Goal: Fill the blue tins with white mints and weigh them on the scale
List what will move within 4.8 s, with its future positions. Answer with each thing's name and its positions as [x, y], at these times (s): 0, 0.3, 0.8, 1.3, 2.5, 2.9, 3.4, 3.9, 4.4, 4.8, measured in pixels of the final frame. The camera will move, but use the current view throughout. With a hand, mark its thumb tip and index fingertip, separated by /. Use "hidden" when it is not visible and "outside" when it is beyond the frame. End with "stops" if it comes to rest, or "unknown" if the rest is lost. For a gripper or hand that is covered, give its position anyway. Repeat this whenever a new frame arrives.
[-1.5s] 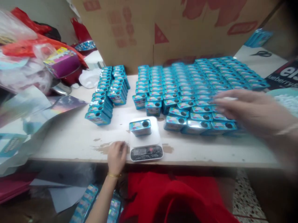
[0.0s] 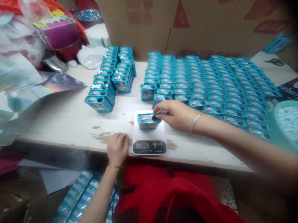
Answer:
blue mint tin: [148, 121] [148, 121] [148, 121] [140, 94] [147, 95] stops
blue mint tin: [122, 84] [122, 84] [122, 84] [122, 84] [155, 116] [151, 118] stops
handful of white mints: [162, 112] [160, 113] [183, 140] [183, 152] [182, 151] [185, 163] [187, 128] [162, 112] [177, 111] [177, 120]
left hand: [128, 138]/[128, 136] [127, 138]/[127, 135] [129, 133]/[125, 126] [141, 100]/[141, 91] [154, 116]/[152, 114] [145, 115]/[141, 107] [121, 134]/[119, 131] stops
right hand: [158, 115]/[153, 115] [158, 114]/[151, 113] [173, 128]/[168, 128] [178, 141]/[173, 143] [179, 143]/[176, 142] [180, 154]/[178, 151] [180, 129]/[177, 128] [159, 115]/[153, 114] [173, 109]/[170, 106] [163, 149]/[161, 144]

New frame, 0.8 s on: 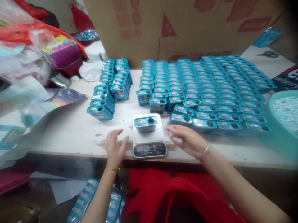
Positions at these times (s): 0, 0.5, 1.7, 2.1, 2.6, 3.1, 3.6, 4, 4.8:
blue mint tin: [145, 124] [136, 100] [144, 100] stops
blue mint tin: [120, 92] [120, 92] [151, 118] [148, 121] stops
handful of white mints: [178, 139] [182, 151] [181, 150] [184, 161] [180, 127] [157, 115] [168, 112] [170, 120] [172, 134]
left hand: [128, 137]/[125, 130] [137, 105]/[137, 96] [150, 119]/[147, 117] [140, 119]/[136, 112] [122, 138]/[120, 136] stops
right hand: [168, 128]/[164, 128] [176, 140]/[171, 143] [177, 142]/[175, 142] [179, 153]/[177, 151] [173, 128]/[171, 128] [153, 117]/[149, 117] [165, 111]/[162, 108] [162, 150]/[160, 145] [168, 126]/[166, 127]

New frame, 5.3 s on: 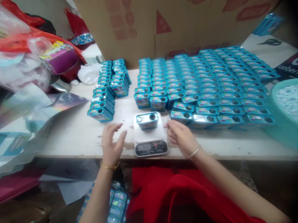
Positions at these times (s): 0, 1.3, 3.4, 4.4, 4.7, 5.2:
blue mint tin: [119, 89] [119, 89] [113, 83] [146, 121] stops
handful of white mints: hidden [192, 152] hidden [180, 159] [180, 141] [156, 114]
left hand: [125, 132]/[123, 126] [132, 119]/[132, 116] [117, 83]/[116, 84] [124, 125]/[122, 122] [124, 140]/[123, 137] [125, 140]/[124, 137]
right hand: [168, 120]/[165, 127] [187, 142]/[184, 142] unknown

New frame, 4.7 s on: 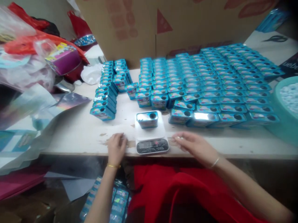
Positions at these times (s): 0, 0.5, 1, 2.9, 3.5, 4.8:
handful of white mints: [180, 138] [156, 112] hidden hidden hidden hidden
handful of white mints: hidden hidden hidden [221, 89] [151, 112] hidden
right hand: [174, 138]/[173, 138] [152, 115]/[149, 115] [150, 114]/[145, 112] [204, 96]/[200, 95] [155, 114]/[151, 115] [151, 112]/[146, 108]

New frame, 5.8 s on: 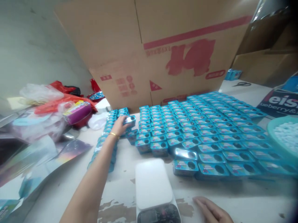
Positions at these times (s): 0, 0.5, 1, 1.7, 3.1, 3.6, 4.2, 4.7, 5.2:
blue mint tin: [129, 121] [133, 128] stops
blue mint tin: hidden hidden [118, 128] [151, 174] stops
handful of white mints: hidden hidden hidden hidden hidden hidden [205, 140] [153, 171] [158, 166]
left hand: [131, 123]/[129, 117] [127, 127]/[130, 123] [120, 126]/[119, 127] [158, 183]/[157, 164] unknown

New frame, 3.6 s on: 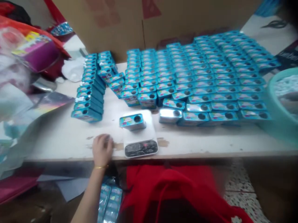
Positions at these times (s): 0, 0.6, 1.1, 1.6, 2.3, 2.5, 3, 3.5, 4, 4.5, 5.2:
blue mint tin: [132, 122] [132, 122] [132, 122] [132, 122] [132, 122] [132, 122] [132, 122] [132, 122] [138, 132] [137, 133] [134, 129]
handful of white mints: hidden [196, 81] [133, 117] [137, 111] [150, 122] [153, 124] [161, 138] [160, 149] [155, 144] [153, 143] [154, 141]
left hand: [111, 139]/[110, 136] [110, 139]/[109, 136] [109, 140]/[109, 137] [110, 140]/[109, 137] [110, 140]/[109, 137] [110, 140]/[109, 137] [110, 140]/[109, 137] [135, 131]/[128, 116] [129, 139]/[140, 132] [129, 141]/[139, 136] [132, 133]/[130, 124]

